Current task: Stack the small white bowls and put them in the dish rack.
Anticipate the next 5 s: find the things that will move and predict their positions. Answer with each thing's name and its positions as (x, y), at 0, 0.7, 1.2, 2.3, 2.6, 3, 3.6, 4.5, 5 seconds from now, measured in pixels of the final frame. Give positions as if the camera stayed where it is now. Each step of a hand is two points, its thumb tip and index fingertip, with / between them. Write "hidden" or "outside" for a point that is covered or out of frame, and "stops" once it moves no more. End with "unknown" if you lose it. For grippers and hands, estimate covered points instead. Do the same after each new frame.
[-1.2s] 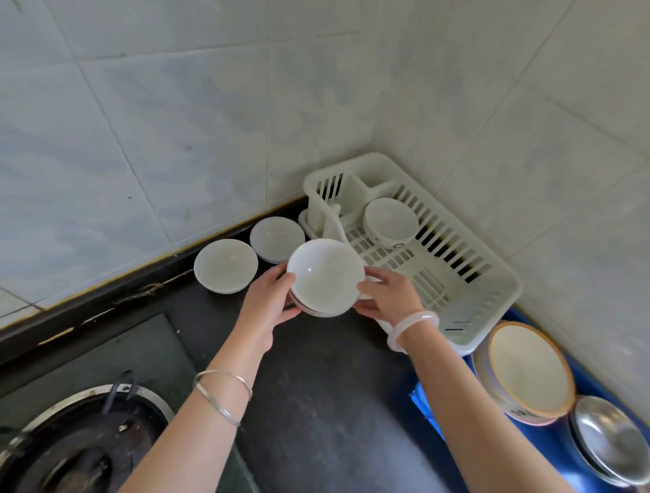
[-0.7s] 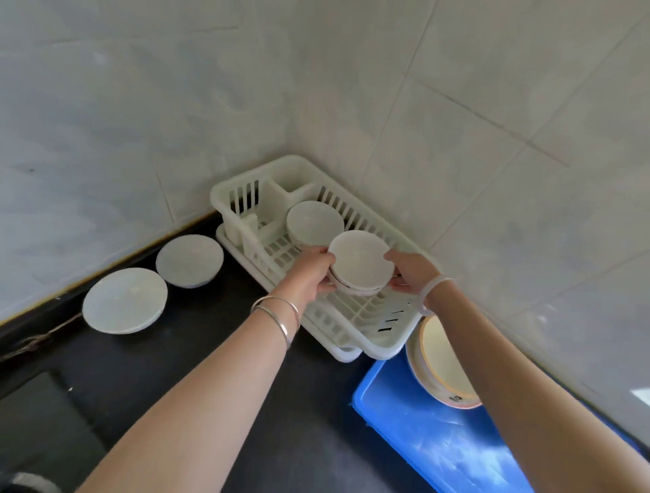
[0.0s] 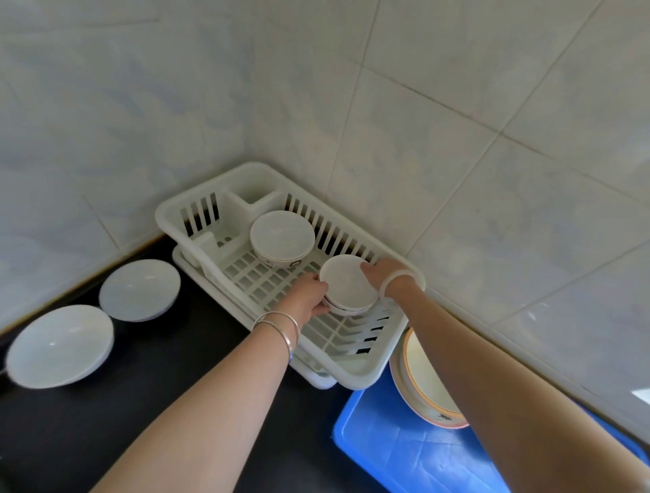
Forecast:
small white bowl: (60, 347) (60, 347) (60, 347) (74, 343) (64, 356) (80, 348) (120, 333) (290, 276) (292, 292)
small white bowl: (140, 291) (140, 291) (140, 291) (123, 290) (62, 323) (49, 344) (107, 330) (287, 270) (290, 288)
left hand: (325, 289)/(326, 278) (319, 283)/(329, 288) (184, 300)/(187, 283) (48, 374)/(8, 353) (3, 374)/(15, 354) (18, 366)/(22, 354) (74, 353)/(64, 328) (261, 258)/(263, 258) (261, 268)/(267, 277)
right hand: (364, 261)/(371, 278) (370, 269)/(377, 265) (240, 292)/(234, 295) (162, 298)/(155, 297) (112, 317)/(106, 319) (96, 330)/(96, 341) (144, 335)/(153, 305) (313, 288)/(317, 268) (310, 308)/(319, 290)

